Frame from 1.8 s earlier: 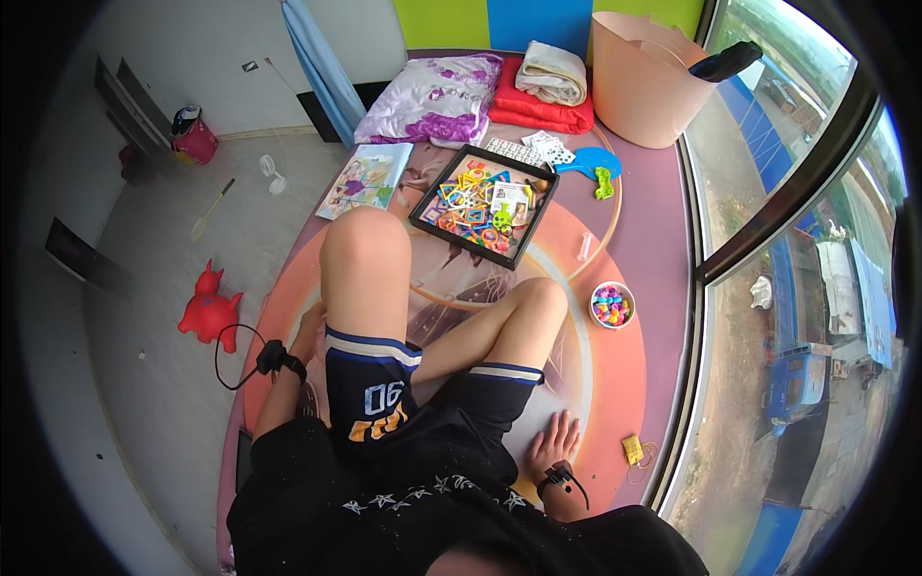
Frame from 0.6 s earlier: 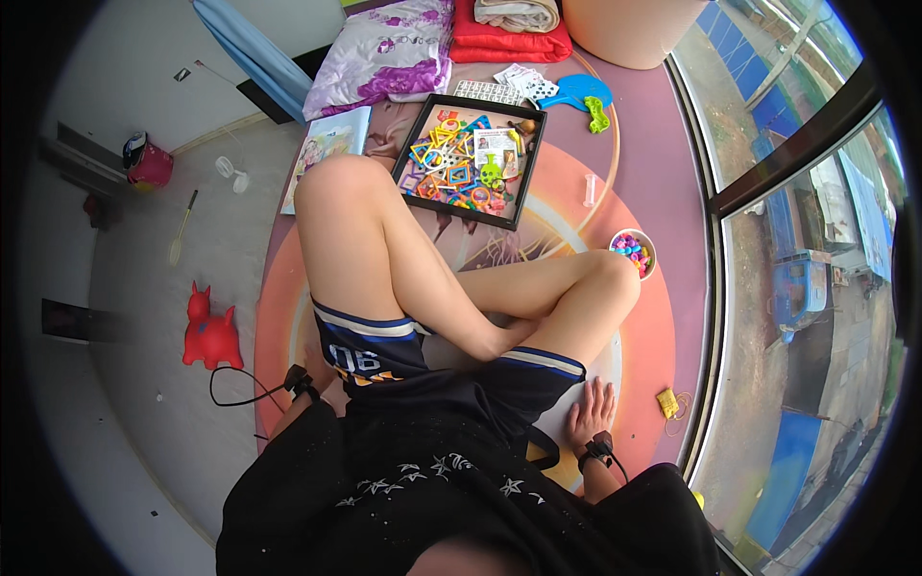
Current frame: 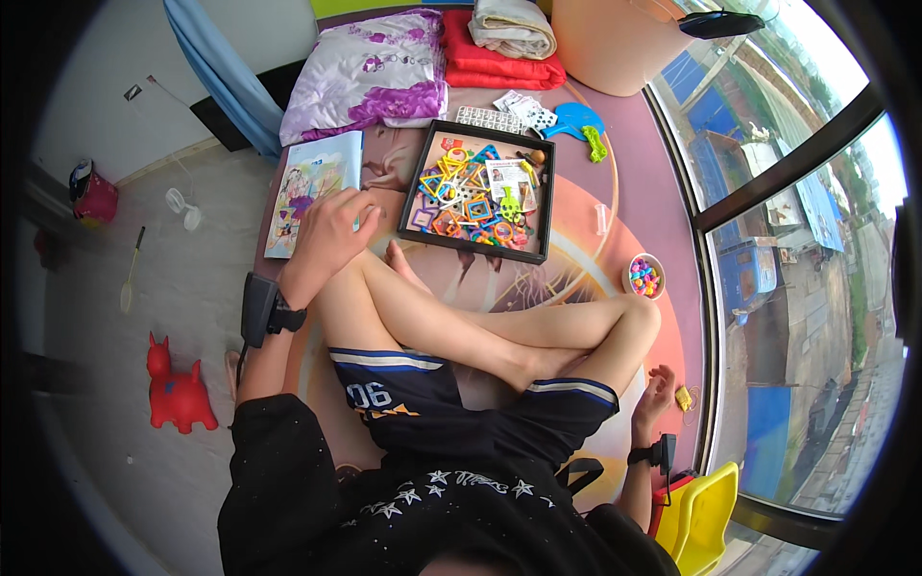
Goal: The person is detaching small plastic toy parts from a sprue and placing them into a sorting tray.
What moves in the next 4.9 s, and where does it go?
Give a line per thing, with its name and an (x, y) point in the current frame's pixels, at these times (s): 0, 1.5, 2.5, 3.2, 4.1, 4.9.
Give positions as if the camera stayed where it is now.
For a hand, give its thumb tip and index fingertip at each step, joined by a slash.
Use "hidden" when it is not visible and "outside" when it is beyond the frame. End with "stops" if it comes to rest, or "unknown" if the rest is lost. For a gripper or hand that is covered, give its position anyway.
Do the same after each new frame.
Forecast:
white plastic sprue with toy figures: (490, 120) (490, 120) (490, 120) (485, 112) (497, 297) (488, 293)
left hand: (354, 222)/(351, 216) (453, 106)/(456, 103) (473, 150)/(474, 147) (497, 110)/(490, 106) (492, 267)/(486, 239) (486, 255)/(478, 249)
right hand: (648, 381)/(651, 371) (514, 281)/(516, 279) (516, 270)/(516, 271) (514, 271)/(515, 268) (509, 273)/(518, 261) (499, 265)/(513, 262)

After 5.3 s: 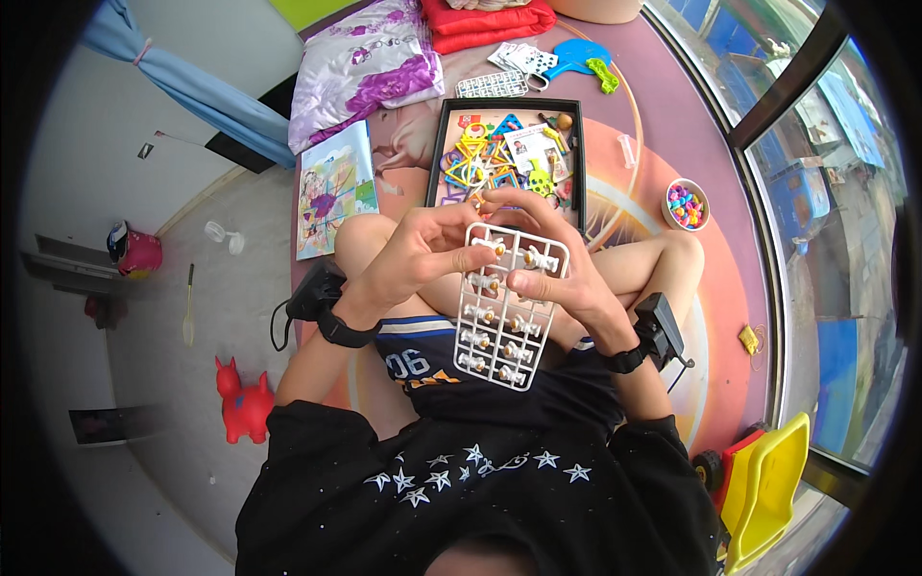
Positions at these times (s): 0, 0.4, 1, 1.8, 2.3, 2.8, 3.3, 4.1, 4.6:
white plastic sprue with toy figures: (507, 305) (504, 324) (520, 253) (511, 248) (516, 254) (518, 260) (524, 242) (531, 245) (540, 251)
left hand: (486, 236)/(493, 228) (496, 284)/(500, 255) (497, 315)/(459, 240) (509, 273)/(462, 223) (500, 263)/(475, 228) (496, 262)/(479, 249) (509, 277)/(471, 211) (504, 251)/(482, 220) (518, 255)/(492, 251)
right hand: (515, 268)/(502, 205) (494, 298)/(470, 261) (536, 214)/(544, 175) (564, 200)/(509, 186) (559, 208)/(524, 209) (559, 212)/(531, 225) (579, 213)/(545, 189) (589, 216)/(553, 199) (590, 212)/(568, 219)

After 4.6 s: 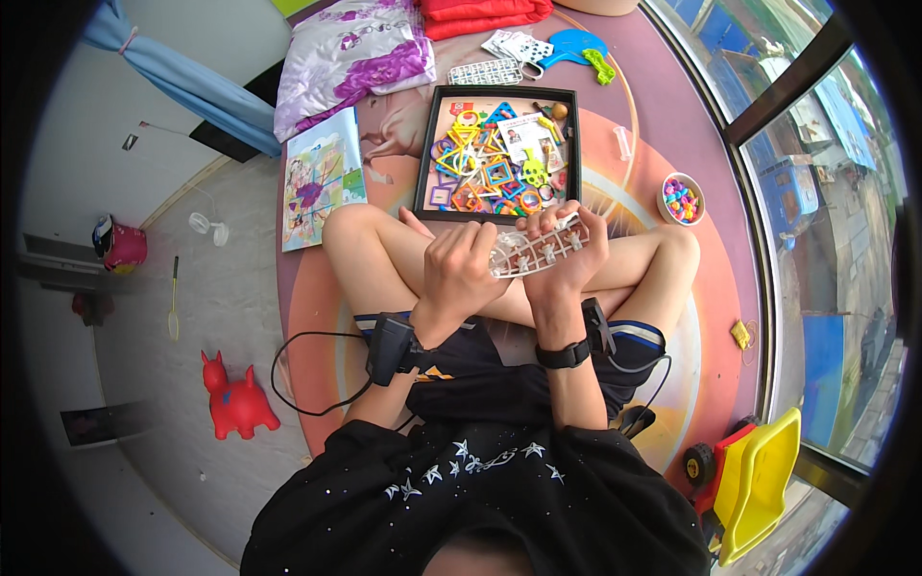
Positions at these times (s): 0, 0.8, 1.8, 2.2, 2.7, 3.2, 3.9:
white plastic sprue with toy figures: (534, 245) (541, 238) (527, 221) (516, 213) (508, 211) (505, 184) (502, 186)
left hand: (512, 249)/(486, 245) (508, 282)/(479, 210) (487, 258)/(473, 173) (492, 234)/(490, 176) (486, 229)/(486, 177) (493, 195)/(492, 182) (492, 197)/(492, 189)
right hand: (589, 206)/(566, 214) (635, 211)/(601, 179) (539, 261)/(607, 145) (549, 234)/(537, 173) (538, 226)/(527, 180) (527, 196)/(517, 178) (514, 205)/(511, 196)

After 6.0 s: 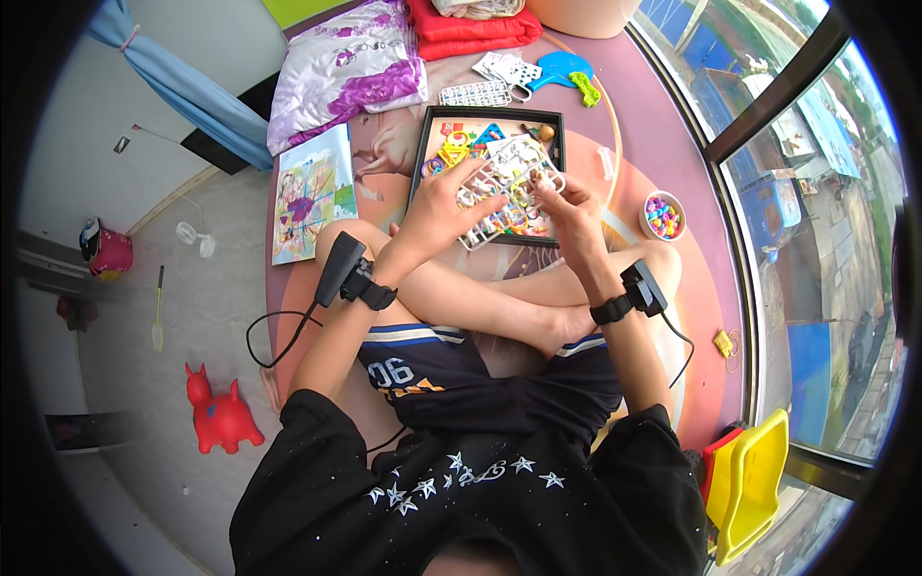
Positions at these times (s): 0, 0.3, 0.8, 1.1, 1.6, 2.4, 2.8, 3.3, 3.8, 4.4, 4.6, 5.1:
white plastic sprue with toy figures: (504, 189) (504, 186) (501, 190) (503, 200) (503, 193) (462, 178) (453, 192) (456, 189) (425, 212) (460, 203) (474, 206) (474, 203)
left hand: (502, 201)/(482, 156) (486, 179)/(485, 188) (485, 175)/(495, 180) (484, 181)/(496, 185) (490, 202)/(491, 194) (460, 170)/(464, 165) (480, 224)/(478, 193) (482, 212)/(477, 193) (465, 237)/(468, 171) (457, 216)/(466, 169) (458, 213)/(468, 179) (463, 210)/(469, 191)
right hand: (533, 186)/(527, 174) (546, 168)/(531, 156) (522, 189)/(504, 184) (526, 195)/(505, 189) (508, 211)/(507, 201) (500, 196)/(485, 191) (503, 204)/(495, 202) (471, 248)/(512, 183) (488, 233)/(488, 182) (510, 218)/(501, 184) (504, 219)/(498, 176) (516, 212)/(512, 204)

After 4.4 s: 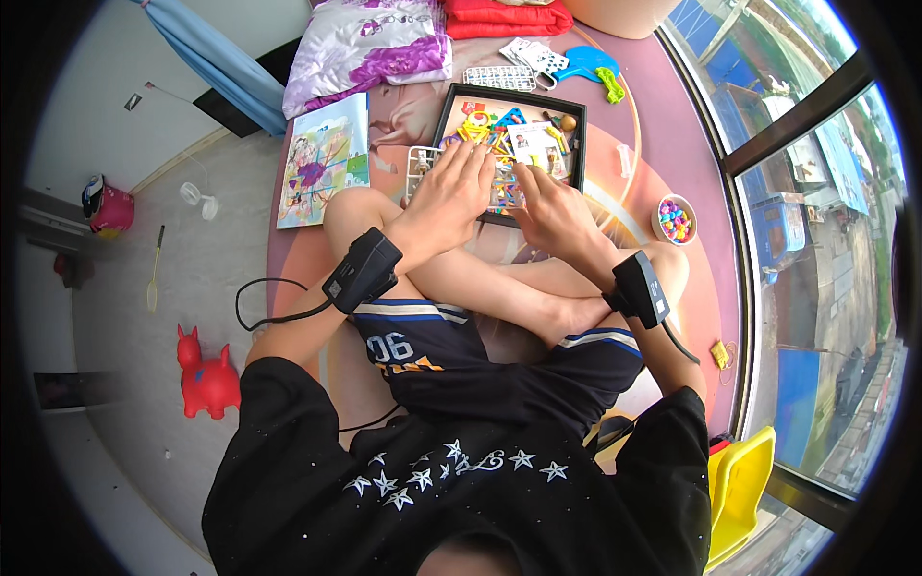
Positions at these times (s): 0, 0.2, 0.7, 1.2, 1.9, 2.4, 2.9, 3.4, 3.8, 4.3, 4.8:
white plastic sprue with toy figures: (478, 183) (492, 187) (492, 185) (497, 177) (495, 182) (492, 178) (501, 173) (497, 204) (494, 270) (513, 233) (505, 303)
left hand: (474, 196)/(489, 149) (475, 193)/(490, 159) (479, 190)/(488, 172) (465, 194)/(471, 135) (485, 191)/(484, 150) (478, 208)/(480, 175) (478, 197)/(486, 171) (488, 209)/(485, 183) (486, 266)/(476, 239) (450, 186)/(451, 210) (490, 219)/(480, 260)
right hand: (527, 204)/(522, 169) (521, 204)/(519, 160) (532, 199)/(530, 190) (535, 196)/(529, 147) (532, 181)/(523, 158) (526, 191)/(515, 170) (534, 192)/(526, 179) (523, 209)/(521, 190) (517, 274)/(516, 242) (570, 214)/(568, 219) (547, 240)/(535, 271)

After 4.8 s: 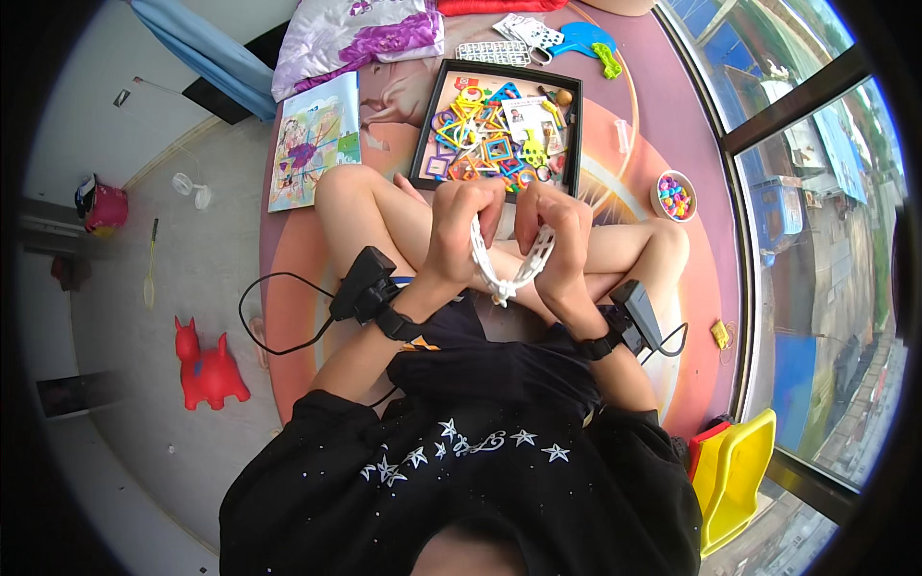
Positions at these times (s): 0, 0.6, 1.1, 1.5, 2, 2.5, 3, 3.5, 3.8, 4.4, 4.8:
white plastic sprue with toy figures: (504, 287) (501, 195) (501, 184) (491, 188) (501, 208) (512, 202) (543, 204) (528, 222) (522, 197) (524, 184) (470, 128)
left hand: (487, 199)/(477, 242) (452, 151)/(469, 158) (436, 145)/(461, 151) (452, 138)/(471, 151) (489, 152)/(503, 158) (489, 181)/(496, 164) (511, 158)/(525, 148) (514, 173)/(519, 169) (505, 156)/(509, 152) (504, 146)/(504, 142) (442, 119)/(446, 112)
right hand: (548, 221)/(535, 253) (560, 144)/(538, 156) (560, 148)/(552, 156) (510, 146)/(518, 170) (497, 189)/(506, 153) (510, 169)/(520, 144) (539, 142)/(533, 149) (534, 169)/(535, 180) (522, 149)/(531, 161) (512, 150)/(518, 144) (520, 190)/(509, 170)

